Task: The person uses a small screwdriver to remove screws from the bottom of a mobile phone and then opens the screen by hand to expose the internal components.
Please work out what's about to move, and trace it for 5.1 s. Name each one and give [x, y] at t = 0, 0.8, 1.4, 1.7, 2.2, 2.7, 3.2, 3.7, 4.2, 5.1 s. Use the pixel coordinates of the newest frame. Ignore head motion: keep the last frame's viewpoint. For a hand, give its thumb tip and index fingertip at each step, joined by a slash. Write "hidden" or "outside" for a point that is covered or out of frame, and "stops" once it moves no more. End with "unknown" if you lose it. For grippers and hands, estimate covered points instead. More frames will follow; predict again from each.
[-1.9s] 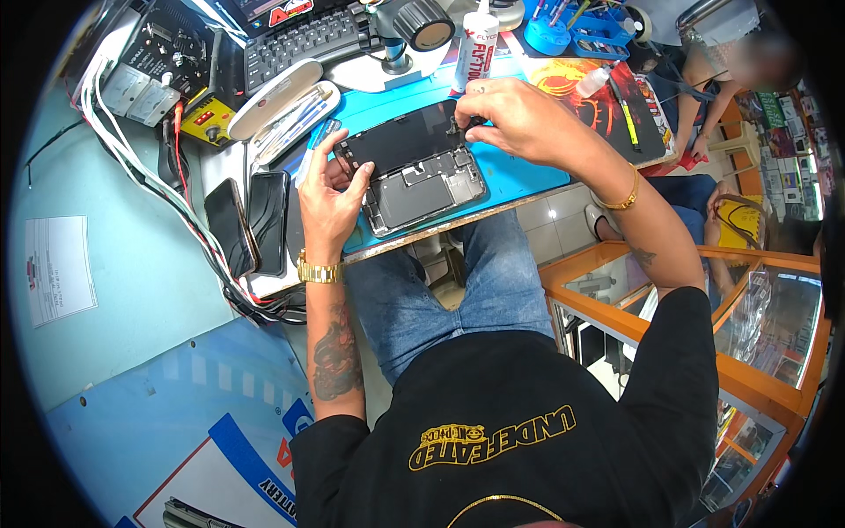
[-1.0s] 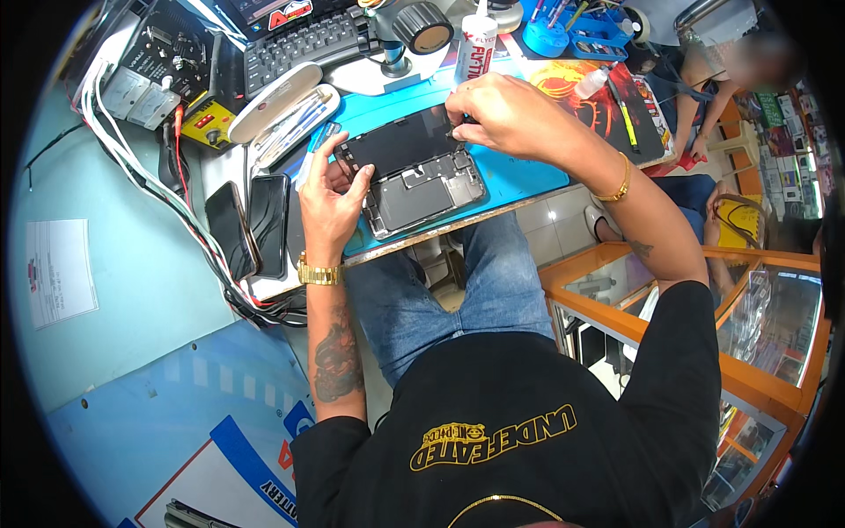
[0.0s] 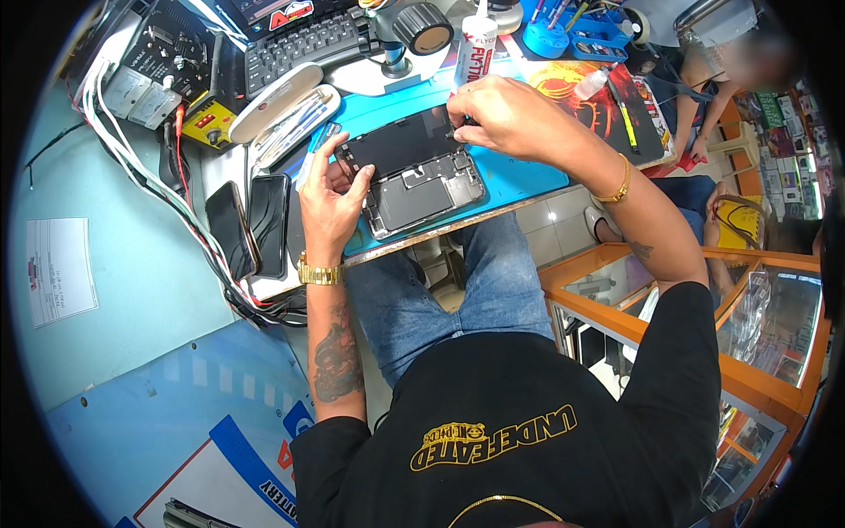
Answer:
black precision screwdriver: [467, 121] [468, 122] [456, 122] [453, 125] [457, 124] [461, 123] [483, 118] [502, 128] [499, 126] [570, 162]
right hand: [460, 136]/[468, 123] [461, 133]/[467, 122] [462, 134]/[458, 121] [449, 137]/[431, 122] [456, 134]/[443, 122] [444, 138]/[432, 115] [476, 128]/[472, 118] [496, 136]/[486, 126] [490, 135]/[484, 126] [566, 169]/[570, 161]

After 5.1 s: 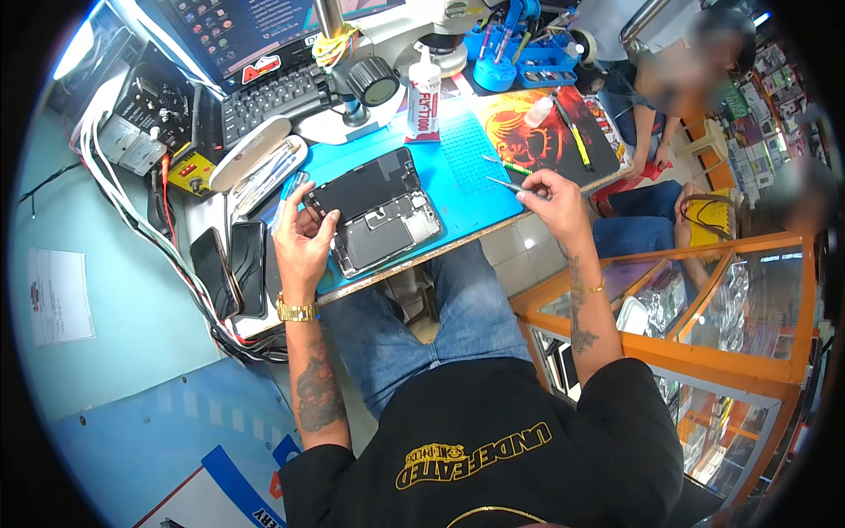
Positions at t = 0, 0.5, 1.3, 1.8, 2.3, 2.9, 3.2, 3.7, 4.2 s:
black precision screwdriver: [520, 189] [515, 184] [525, 168] hidden hidden [547, 157] stops
left hand: [333, 214]/[312, 182] [338, 212]/[320, 182] [337, 213]/[317, 185] [342, 210]/[322, 182] [342, 211]/[322, 182] [346, 208]/[326, 178] [352, 205]/[329, 174] [344, 209]/[324, 179] [342, 212]/[323, 181]
right hand: [522, 195]/[525, 188] [519, 192]/[498, 174] [514, 171]/[519, 160] [523, 133]/[529, 124] [531, 142]/[534, 133] [411, 224]/[410, 217] [414, 220]/[413, 212] [501, 108]/[508, 105] [464, 182]/[447, 166]

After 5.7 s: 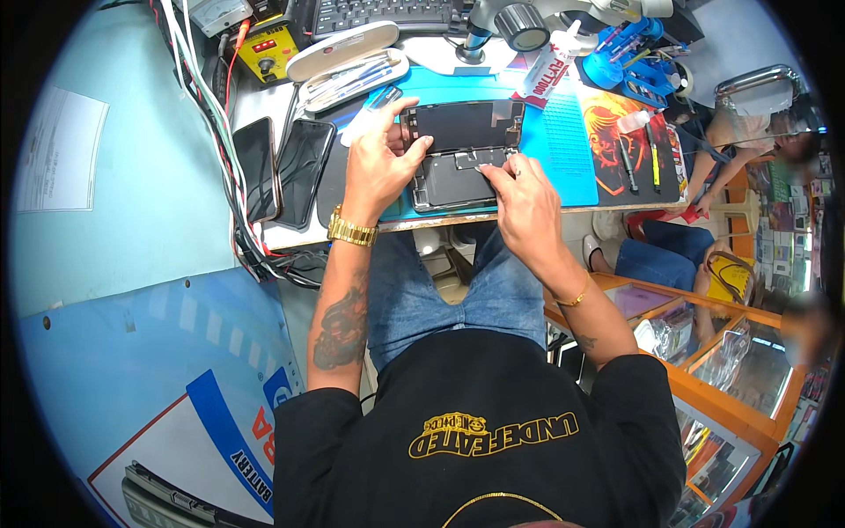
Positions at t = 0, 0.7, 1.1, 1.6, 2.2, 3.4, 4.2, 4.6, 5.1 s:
black precision screwdriver: [627, 164] [627, 164] [627, 164] [627, 164] [627, 164] [622, 161] [529, 134] stops
green-handled pry tool: [498, 172] [494, 174] [505, 183] [506, 188] [509, 188] [542, 181] stops
left hand: [429, 141]/[417, 103] [425, 144]/[413, 105] [425, 144]/[413, 105] [423, 145]/[409, 117] [422, 146]/[404, 123] [423, 142]/[407, 119] [426, 142]/[408, 115] stops
right hand: [499, 187]/[487, 168] [489, 196]/[482, 168] [496, 198]/[489, 166] [496, 199]/[490, 167] [500, 199]/[492, 168] [624, 159]/[632, 160] [521, 143]/[525, 133] stops

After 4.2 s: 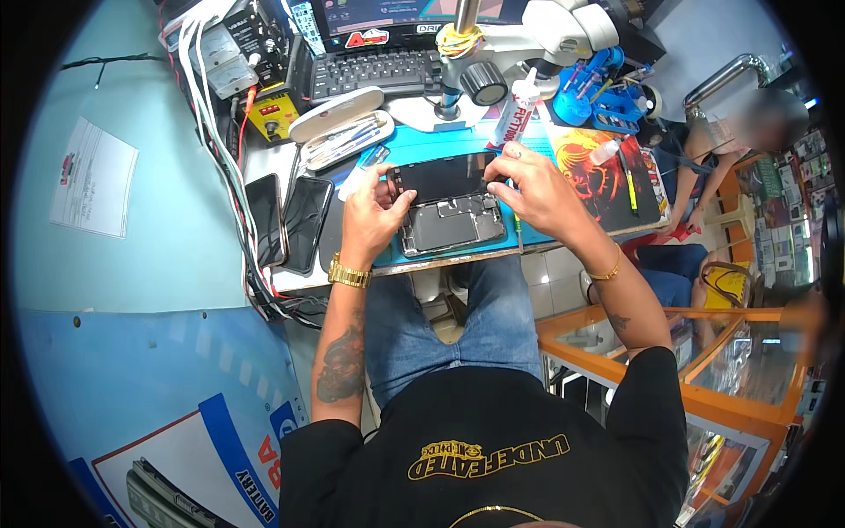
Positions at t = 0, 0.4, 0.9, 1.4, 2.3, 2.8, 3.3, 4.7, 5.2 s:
black precision screwdriver: [499, 180] [496, 181] [494, 181] [494, 180] [491, 177] [470, 172] [475, 178] [585, 181] [572, 191]
right hand: [492, 189]/[496, 180] [490, 190]/[492, 180] [489, 190]/[491, 178] [492, 189]/[492, 180] [485, 186]/[490, 176] [469, 183]/[467, 170] [469, 186]/[464, 167] [569, 186]/[570, 180] [570, 199]/[563, 185]

